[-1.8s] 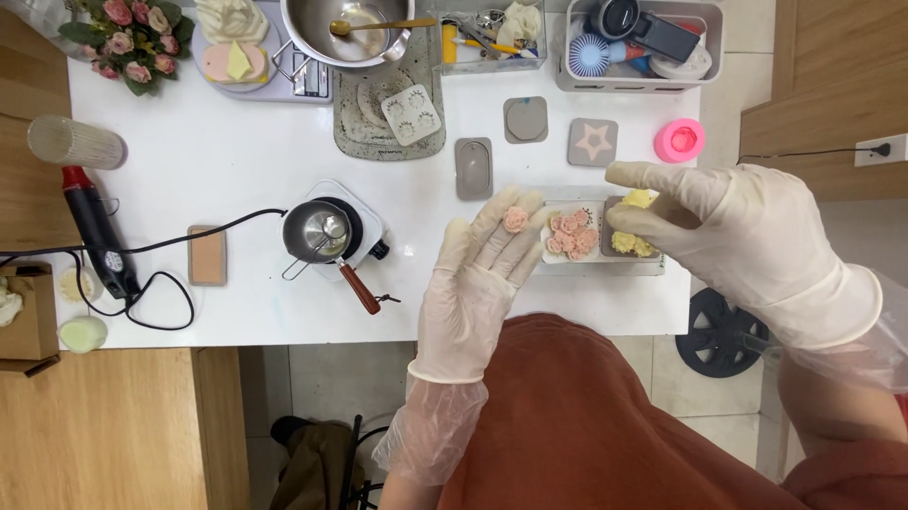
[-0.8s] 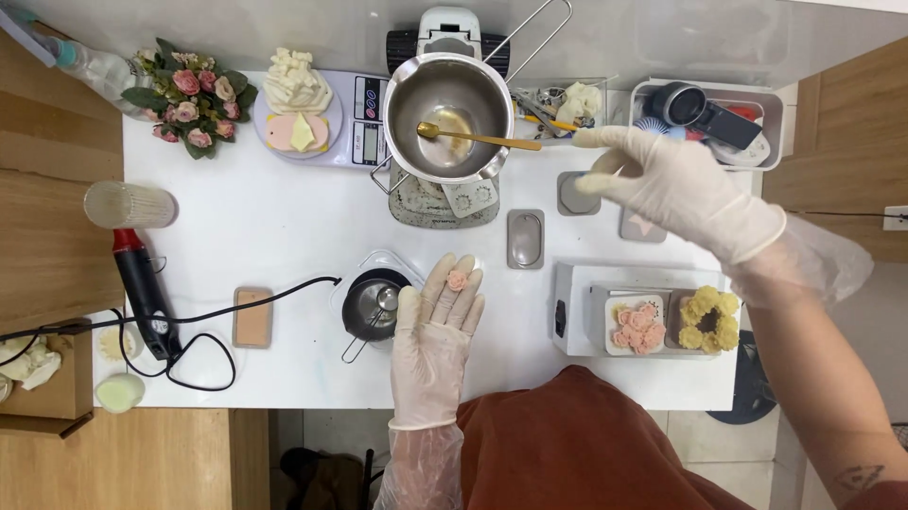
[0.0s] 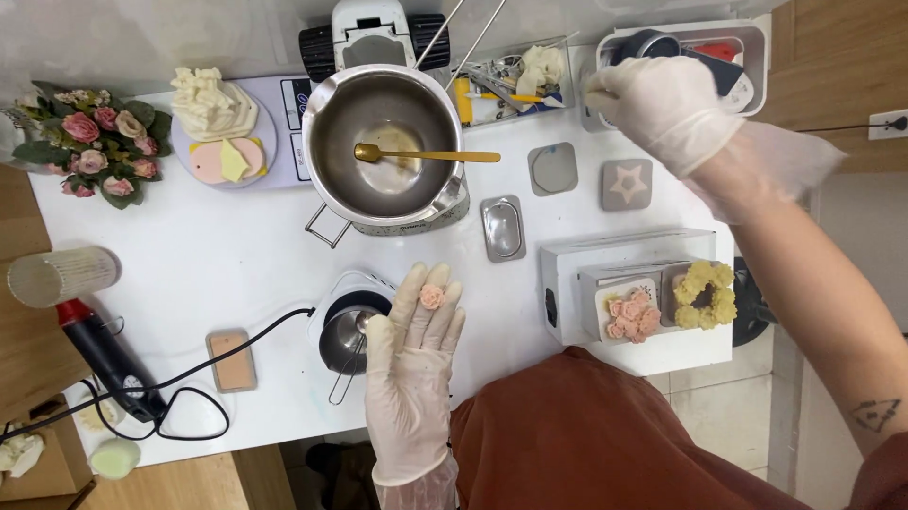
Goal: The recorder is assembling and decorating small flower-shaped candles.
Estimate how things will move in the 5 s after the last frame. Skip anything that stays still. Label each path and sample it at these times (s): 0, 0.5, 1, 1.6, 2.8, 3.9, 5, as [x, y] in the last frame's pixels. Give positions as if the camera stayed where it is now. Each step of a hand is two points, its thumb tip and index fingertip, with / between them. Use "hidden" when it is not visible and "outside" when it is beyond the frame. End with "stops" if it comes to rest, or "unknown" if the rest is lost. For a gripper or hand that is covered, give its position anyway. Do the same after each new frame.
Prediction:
small pink wax rose: [431, 296] [456, 288] [497, 277] [693, 379] [721, 444] [673, 444] [399, 175]
metal tweezers: hidden hidden [595, 106] [851, 400] [846, 506] [762, 474] [436, 142]
left hand: [371, 319]/[416, 273] [396, 310]/[443, 266] [434, 299]/[486, 250] [615, 404]/[675, 332] [663, 490]/[697, 396] [604, 468]/[630, 382] [416, 343]/[472, 294]
right hand: [592, 99]/[600, 92] [492, 92]/[512, 77] [604, 127]/[579, 96] [907, 397]/[834, 386] [808, 492]/[844, 486] [744, 470]/[776, 472] [400, 156]/[415, 142]

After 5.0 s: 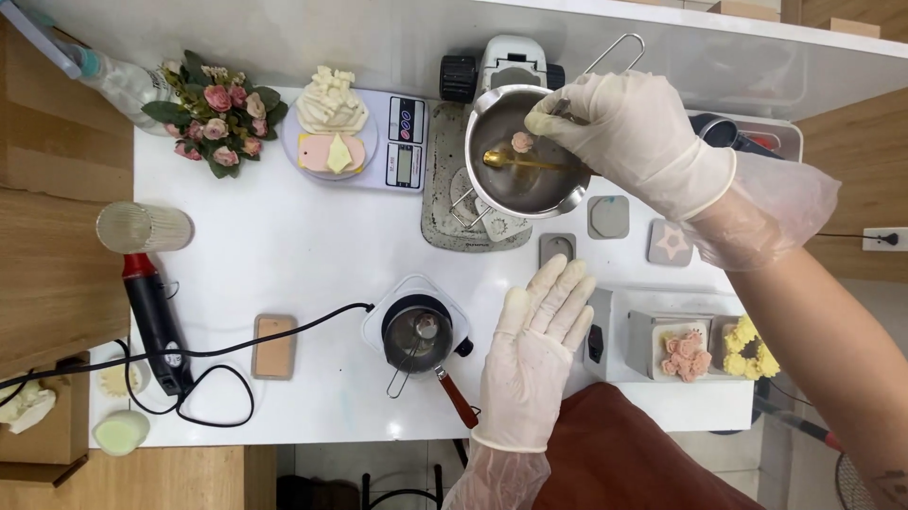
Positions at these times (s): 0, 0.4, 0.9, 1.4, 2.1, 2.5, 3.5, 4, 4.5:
small pink wax rose: [522, 142] [513, 144] [514, 142] [513, 144] [514, 140] [527, 135] [750, 334] [738, 341] [736, 335]
metal tweezers: [565, 118] [548, 122] [550, 121] [551, 123] [554, 117] [579, 108] [800, 349] [763, 356] [762, 351]
left hand: [509, 293]/[561, 261] [506, 289]/[560, 258] [507, 290]/[559, 259] [506, 288]/[558, 259] [507, 290]/[556, 260] [511, 288]/[560, 261] [605, 365]/[622, 334] [634, 391]/[643, 355] [635, 390]/[645, 353]
right hand: [533, 123]/[542, 117] [522, 131]/[545, 130] [525, 130]/[539, 128] [527, 133]/[542, 129] [528, 128]/[540, 120] [548, 116]/[562, 110] [774, 341]/[789, 342] [746, 362]/[752, 349] [744, 361]/[750, 352]

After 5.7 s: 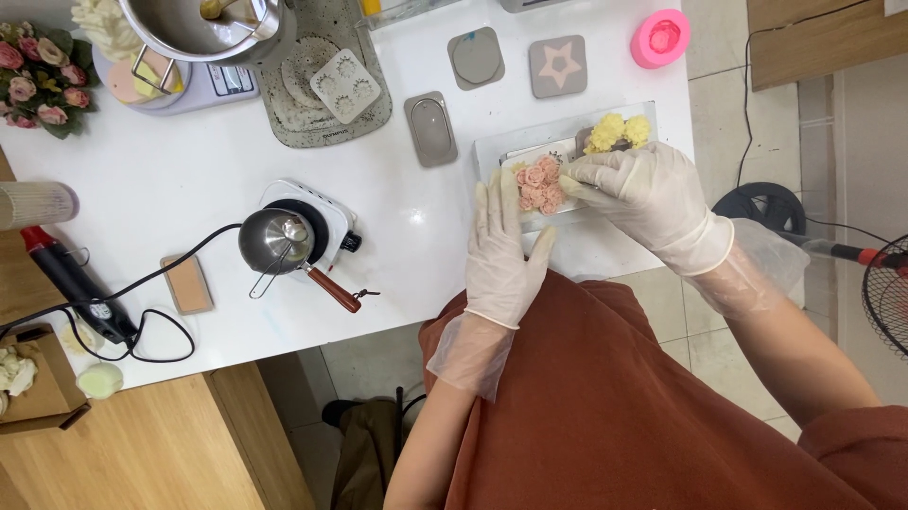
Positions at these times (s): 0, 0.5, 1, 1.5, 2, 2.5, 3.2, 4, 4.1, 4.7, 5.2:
metal tweezers: [585, 180] [586, 177] [617, 170] [656, 179] stops
left hand: [554, 231]/[504, 171] [545, 225]/[495, 173] [536, 232]/[484, 183] [576, 240]/[568, 177] [570, 236]/[562, 177] [569, 234]/[562, 176] [569, 236]/[561, 177] [577, 239]/[566, 179] [576, 241]/[566, 179] [574, 235]/[562, 176] [574, 234]/[561, 173]
right hand: [566, 186]/[577, 175] [566, 185]/[577, 173] [589, 173]/[596, 169] [635, 171]/[645, 173] [636, 171]/[645, 173] [634, 173]/[642, 174] [631, 175]/[642, 175] [635, 173]/[645, 176] [635, 174]/[646, 176] [635, 175]/[640, 177] [634, 177]/[638, 179]

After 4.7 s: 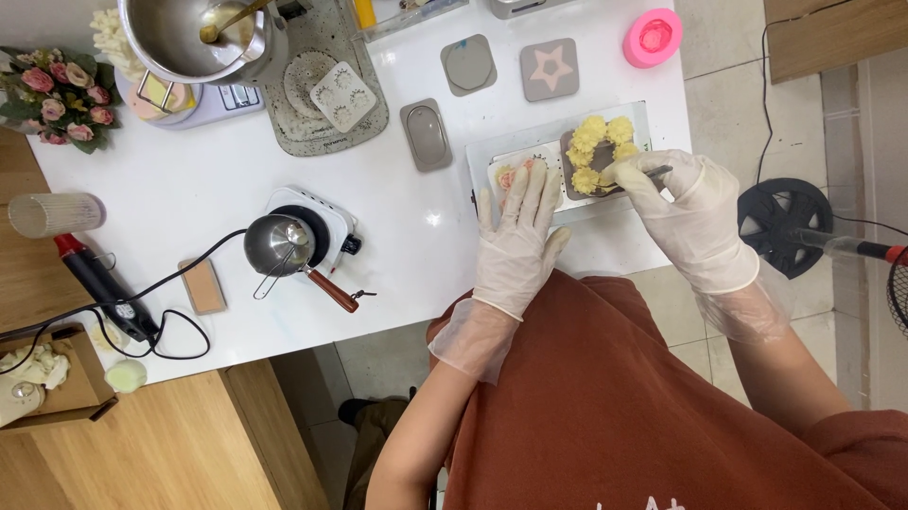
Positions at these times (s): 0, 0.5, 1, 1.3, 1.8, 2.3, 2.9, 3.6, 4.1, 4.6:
metal tweezers: [636, 177] [636, 177] [638, 176] [664, 171] [690, 196] [588, 239] [556, 243] [522, 234] [482, 226] [593, 225]
pink rose cluster candle: [515, 178] [515, 178] [515, 178] [515, 178] [515, 178] [515, 178] [511, 182] [473, 189] [414, 186] [425, 109]
left hand: [567, 233]/[552, 173] [567, 231]/[550, 171] [565, 229]/[545, 169] [532, 225]/[488, 165] [460, 219]/[434, 199] [466, 191]/[476, 177] [458, 176]/[480, 160] [437, 183]/[468, 164] [385, 179]/[419, 162] [392, 94]/[432, 86]
right hand: [618, 170]/[624, 173] [618, 173]/[622, 175] [621, 170]/[632, 170] [647, 162]/[650, 167] [689, 134]/[664, 173] [578, 216]/[562, 184] [549, 215]/[546, 183] [509, 204]/[497, 180] [480, 194]/[467, 204] [606, 180]/[566, 194]

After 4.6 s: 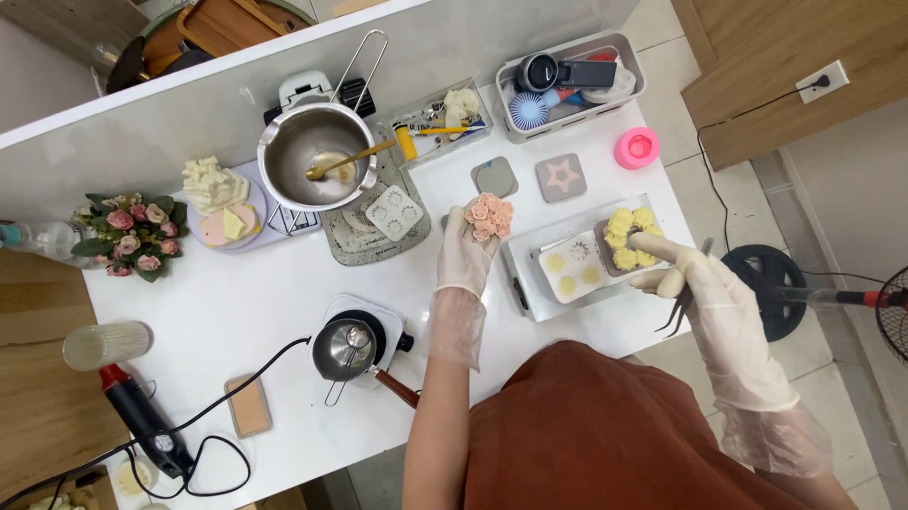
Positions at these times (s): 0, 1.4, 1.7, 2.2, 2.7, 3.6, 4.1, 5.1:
metal tweezers: [684, 292] [793, 195] [799, 197] [807, 203] [806, 187] [787, 202] [793, 221] [782, 202]
pink rose cluster candle: [490, 217] [483, 186] [483, 184] [492, 165] stops
left hand: [454, 208]/[482, 199] [466, 167]/[452, 172] [466, 164]/[455, 171] [467, 157]/[463, 162] [630, 284]/[571, 250] [679, 369]/[611, 311] [607, 282]/[579, 231] [613, 288]/[591, 241]
right hand: [685, 255]/[654, 270] [790, 179]/[776, 203] [793, 180]/[780, 205] [804, 180]/[787, 205] [817, 149]/[787, 180] [819, 157]/[764, 186] [817, 183]/[771, 207] [791, 174]/[761, 193]

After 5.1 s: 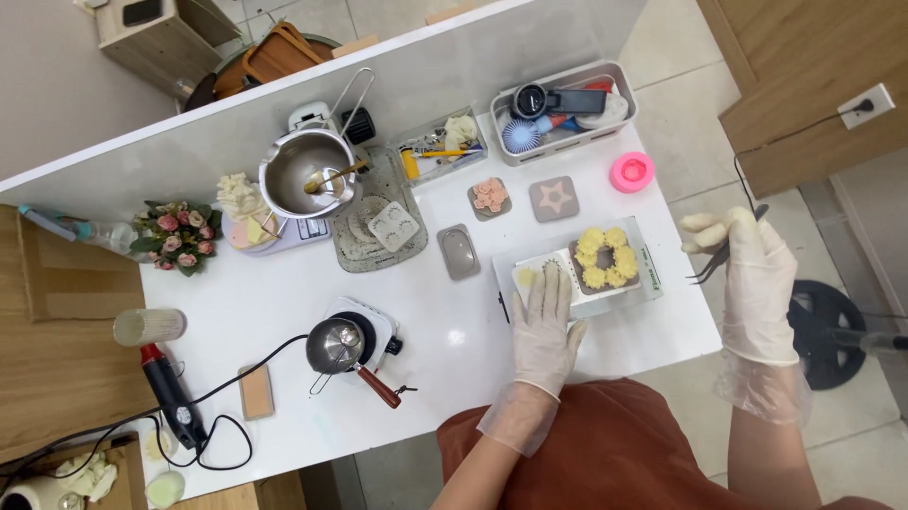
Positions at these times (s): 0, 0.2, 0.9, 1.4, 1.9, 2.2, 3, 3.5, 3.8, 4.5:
metal tweezers: [725, 248] [708, 229] [582, 134] [452, 147] hidden hidden hidden hidden hidden hidden
gray mold with pink star: [553, 198] [553, 198] [553, 198] [553, 198] [553, 198] [547, 201] [552, 214] [508, 199] [465, 326] [405, 371]
small wire-handled metal scoop: [338, 344] [338, 344] [338, 344] [338, 344] [338, 344] [338, 344] [338, 344] [338, 344] [309, 366] [305, 357]
left hand: [586, 323]/[562, 275] [587, 320]/[563, 268] [566, 363]/[525, 312] [497, 349]/[434, 326] [493, 353]/[437, 329] [504, 348]/[448, 324] [402, 430]/[365, 436] [286, 403]/[285, 406] [297, 390]/[304, 385] [305, 378]/[295, 385]
right hand: [733, 220]/[704, 238] [709, 201]/[684, 222] [562, 118]/[555, 125] [457, 158]/[451, 149] [552, 189]/[545, 175] [573, 224]/[541, 177] [553, 214]/[550, 197] [530, 185]/[543, 173] [504, 290]/[509, 282] [448, 348]/[458, 344]

